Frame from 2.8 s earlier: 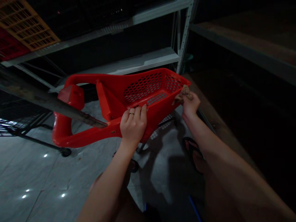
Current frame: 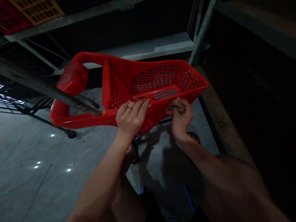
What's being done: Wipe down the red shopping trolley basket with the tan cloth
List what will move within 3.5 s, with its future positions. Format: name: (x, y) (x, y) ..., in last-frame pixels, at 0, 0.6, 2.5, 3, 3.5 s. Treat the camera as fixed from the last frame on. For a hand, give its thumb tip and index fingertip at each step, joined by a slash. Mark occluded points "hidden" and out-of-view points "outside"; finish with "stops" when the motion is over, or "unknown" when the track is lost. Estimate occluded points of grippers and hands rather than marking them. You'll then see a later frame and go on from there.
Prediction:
tan cloth: (176, 107) (169, 109) (148, 123) (177, 98) (185, 98)
right hand: (171, 110)/(172, 105) (167, 110)/(167, 105) (149, 127)/(145, 128) (183, 100)/(182, 92) (177, 102)/(181, 97)

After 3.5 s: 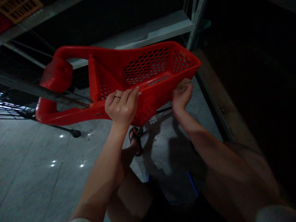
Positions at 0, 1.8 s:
tan cloth: (183, 86) (192, 81)
right hand: (176, 91)/(179, 85) (187, 78)/(186, 77)

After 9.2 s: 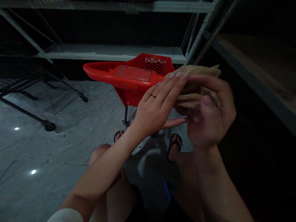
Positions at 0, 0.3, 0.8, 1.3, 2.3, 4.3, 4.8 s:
tan cloth: (197, 85) (158, 80) (175, 83) (181, 83) (112, 76) (198, 91) (178, 89)
left hand: (184, 111)/(187, 82) (147, 81)/(141, 67) (166, 92)/(171, 82) (178, 96)/(188, 81) (110, 73)/(108, 66) (195, 83)/(195, 71) unknown

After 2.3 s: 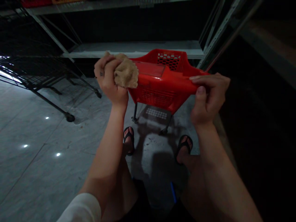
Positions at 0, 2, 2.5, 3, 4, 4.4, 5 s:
red shopping trolley: (160, 79) hidden hidden (147, 73) (166, 78) (184, 81) (180, 86)
tan cloth: (124, 72) (217, 89) (193, 86) (174, 84) (177, 74) (164, 81) (188, 88)
left hand: (122, 69)/(120, 62) (215, 78)/(216, 65) unknown

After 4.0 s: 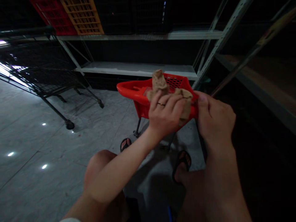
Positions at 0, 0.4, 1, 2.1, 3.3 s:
red shopping trolley: (163, 97) (177, 100) (175, 104) (177, 112) hidden
tan cloth: (170, 96) (161, 100) (179, 106) hidden outside
left hand: (181, 106)/(185, 102) (157, 105)/(162, 94) (197, 121)/(207, 108) unknown
right hand: (201, 98)/(191, 95) (209, 100)/(197, 98) (225, 107)/(217, 114) (199, 104)/(195, 105) unknown

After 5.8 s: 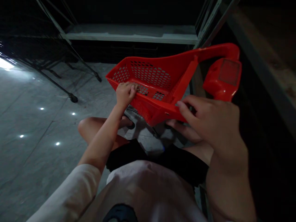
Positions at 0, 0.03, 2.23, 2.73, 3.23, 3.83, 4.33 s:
red shopping trolley: (169, 86) (168, 86) hidden hidden (180, 81) (183, 83) (176, 79)
tan cloth: (135, 88) (135, 86) (159, 95) (122, 82) (191, 98) (134, 85) (199, 98)
left hand: (136, 87)/(136, 92) (135, 84)/(137, 91) (157, 96)/(156, 98) (120, 80)/(121, 85) (182, 96)/(181, 101) (135, 82)/(133, 87) (198, 97)/(195, 103)

